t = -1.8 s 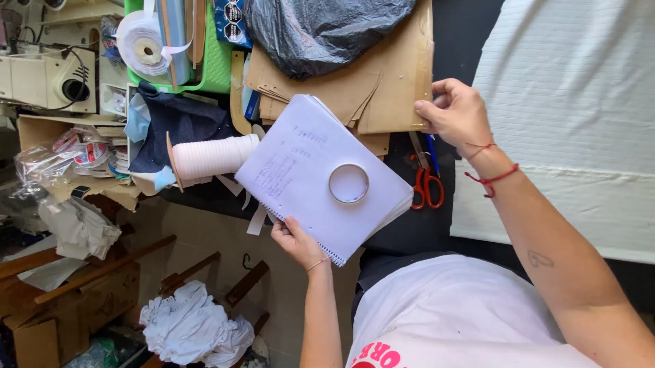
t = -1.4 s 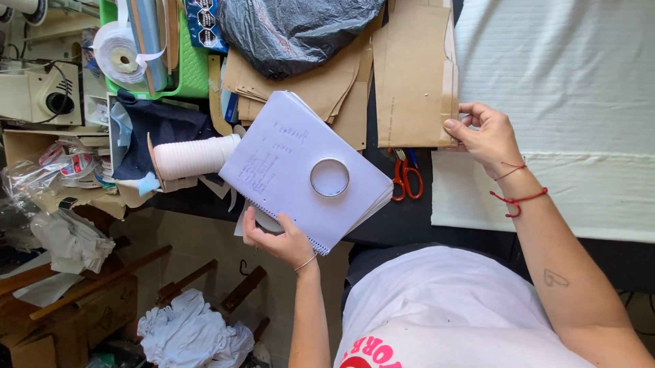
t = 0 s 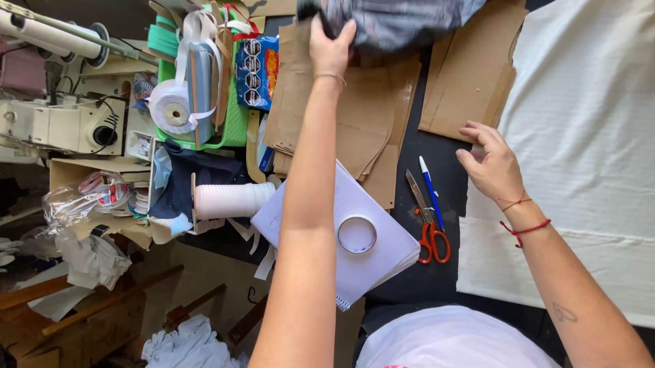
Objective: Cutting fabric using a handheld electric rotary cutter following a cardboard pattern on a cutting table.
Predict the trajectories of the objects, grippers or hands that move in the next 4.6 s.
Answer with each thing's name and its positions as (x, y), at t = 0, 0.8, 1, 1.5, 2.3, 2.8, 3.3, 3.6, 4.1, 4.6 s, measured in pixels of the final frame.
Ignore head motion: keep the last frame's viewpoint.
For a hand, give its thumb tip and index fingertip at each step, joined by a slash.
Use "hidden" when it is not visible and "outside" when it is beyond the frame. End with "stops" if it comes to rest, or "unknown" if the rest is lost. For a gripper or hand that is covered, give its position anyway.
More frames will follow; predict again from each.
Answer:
spiral notebook: (346, 233) (334, 226) (339, 230) (319, 239) (320, 256) stops
black plastic bag: (394, 20) (378, 49) (378, 49) (378, 49) (378, 49) (378, 49) hidden hidden hidden hidden
folded cardboard pattern with writing: hidden hidden hidden hidden hidden hidden hidden (378, 119) (325, 136) (336, 142)
stack of cardboard patterns: (368, 118) (384, 114) (401, 127) (435, 147) (403, 178) (446, 174) stops
left hand: (352, 21)/(332, 10) (312, 266)/(275, 265) (307, 262)/(293, 260) (284, 269)/(275, 267) (281, 165)/(274, 156) (353, 155)/(336, 135) (444, 196)/(430, 162) (379, 181)/(379, 161) (314, 196)/(297, 184) (322, 189)/(308, 176)
right hand: (462, 153)/(459, 133) (389, 144)/(395, 148) (434, 130)/(435, 125) (490, 138)/(479, 134) (453, 170)/(462, 148) (441, 176)/(431, 158) (521, 153)/(496, 147) (485, 146)/(492, 125) (438, 156)/(433, 149) (384, 185)/(394, 168)

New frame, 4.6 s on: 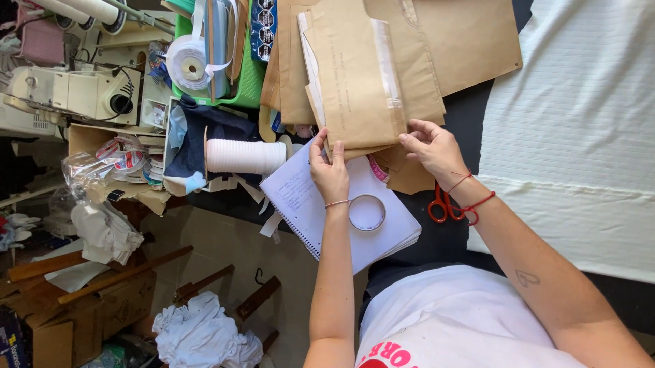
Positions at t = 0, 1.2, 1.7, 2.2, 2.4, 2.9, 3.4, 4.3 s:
folded cardboard pattern with curved notch: hidden (309, 61) (351, 35) (434, 68) (478, 75) (504, 118) (492, 168) (652, 164)
folded cardboard pattern with writing: (356, 77) (439, 68) (433, 60) stops
left hand: (338, 141)/(325, 128) (310, 121)/(274, 110) (362, 114)/(368, 89) (370, 148)/(341, 138) (381, 153)/(332, 136) (487, 200)/(422, 131) (414, 180)/(419, 162) (448, 146)/(421, 105)
right hand: (400, 137)/(410, 124) (478, 117)/(493, 98) (453, 118)/(458, 100) (466, 111)/(452, 107) (487, 108)/(460, 104) (486, 163)/(470, 176) (635, 170)/(605, 156) (611, 199)/(606, 184)

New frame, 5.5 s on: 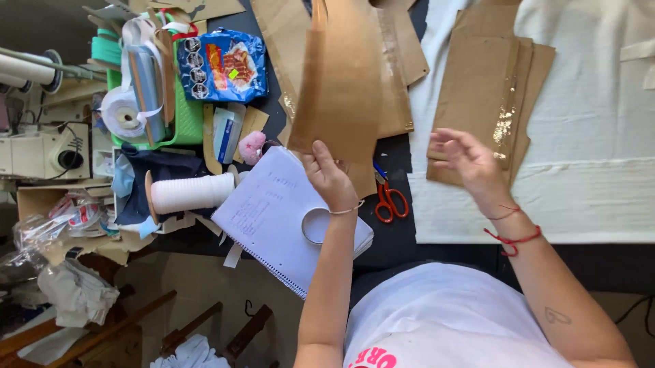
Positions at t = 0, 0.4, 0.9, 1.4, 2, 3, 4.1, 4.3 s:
long cardboard pattern: hidden hidden hidden (311, 94) (295, 70) (345, 118) (468, 144) (577, 162)
folded taped cardboard pattern: (338, 82) (460, 108) (494, 104) hidden hidden hidden hidden hidden
folded cardboard pattern with writing: (332, 82) (332, 82) (360, 78) (455, 83) (475, 95) stops
left hand: (317, 147)/(307, 134) (411, 177)/(374, 143) (364, 133)/(330, 122) (417, 136)/(412, 107) (320, 128)/(313, 115) (322, 178)/(298, 158) (437, 224)/(427, 205) (507, 222)/(493, 210)
right hand: (448, 142)/(437, 129) (463, 136)/(463, 119) (515, 116)/(522, 102) (473, 114)/(475, 90) (497, 134)/(505, 105) (381, 154)/(393, 111) (577, 196)/(596, 141) outside

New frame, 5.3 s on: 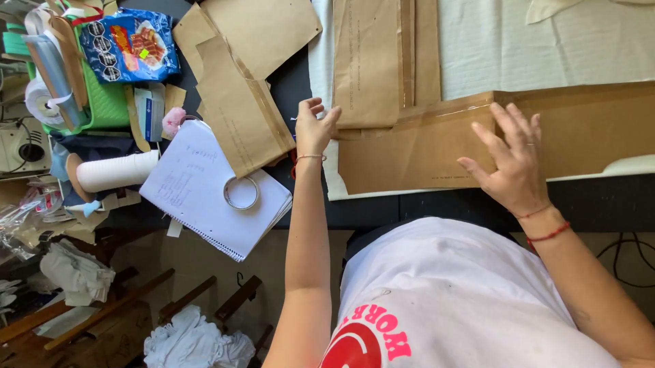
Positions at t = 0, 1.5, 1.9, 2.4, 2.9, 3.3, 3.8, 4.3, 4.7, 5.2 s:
long cardboard pattern: (491, 141) (511, 134) (511, 134) (511, 134) (511, 134) (526, 111) (526, 104) (523, 112) (536, 118) (536, 126)
folded cardboard pattern with writing: (366, 61) (228, 59) (214, 72) stops
white ribbed fabric: (501, 51) (501, 51) (501, 51) (497, 42) (490, 22) (487, 33) stops
left hand: (338, 107)/(320, 101) (217, 78)/(193, 76) (344, 125)/(339, 120) (340, 138)/(336, 137) (329, 108)/(323, 109) (345, 149)/(334, 145) (351, 157)/(342, 168) (362, 167)/(329, 126) (494, 126)/(472, 70) (482, 133)/(488, 95)
right hand: (459, 158)/(474, 127) (446, 161)/(452, 121) (561, 100)/(564, 78) outside outside outside (598, 124)/(599, 125) (612, 137)/(624, 140) (599, 136)/(617, 137) (598, 151)/(630, 151)

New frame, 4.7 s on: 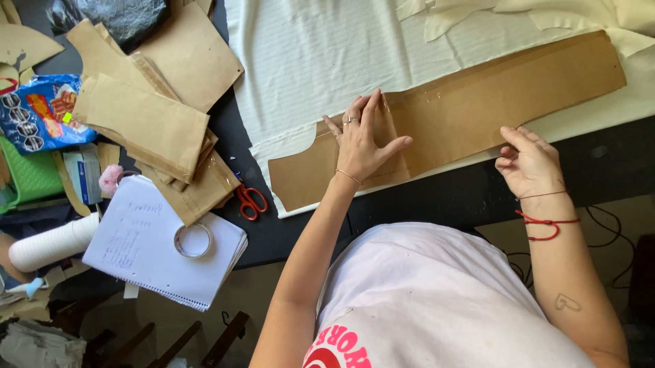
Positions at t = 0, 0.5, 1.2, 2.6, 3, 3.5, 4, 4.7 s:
long cardboard pattern: (448, 123) (456, 126) (460, 128) (453, 131) (434, 130) stops
white ribbed fabric: (394, 56) (394, 56) (394, 56) (394, 56) (394, 56) (394, 56) (394, 56) (389, 38)
left hand: (408, 139)/(377, 92) (406, 144)/(401, 110) (409, 144)/(404, 109) (411, 143)/(401, 109) (406, 153)/(394, 117) (392, 166)/(375, 134) (398, 158)/(393, 132) (395, 157)/(390, 133)
right hand: (501, 132)/(517, 129) (509, 142)/(534, 138) (511, 141)/(545, 132) (425, 135)/(434, 102) (422, 139)/(428, 109) (533, 77)/(584, 39) outside (595, 32)/(618, 27)

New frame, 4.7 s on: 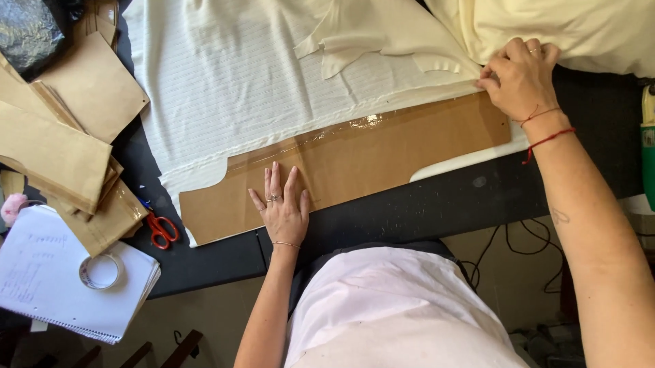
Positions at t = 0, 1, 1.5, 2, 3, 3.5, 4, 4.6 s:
green electric rotary cutter: (649, 143) hidden hidden hidden hidden hidden hidden (289, 202)
left hand: (302, 191)/(295, 169) (303, 191)/(294, 169) (303, 192)/(296, 171) (306, 192)/(297, 170) (330, 189)/(310, 164) (353, 204)/(307, 167) (343, 200)/(302, 173) (270, 210)/(266, 199)
right hand: (475, 81)/(491, 79) (486, 94)/(491, 88) (506, 87)/(502, 82) (515, 69)/(511, 73) unknown

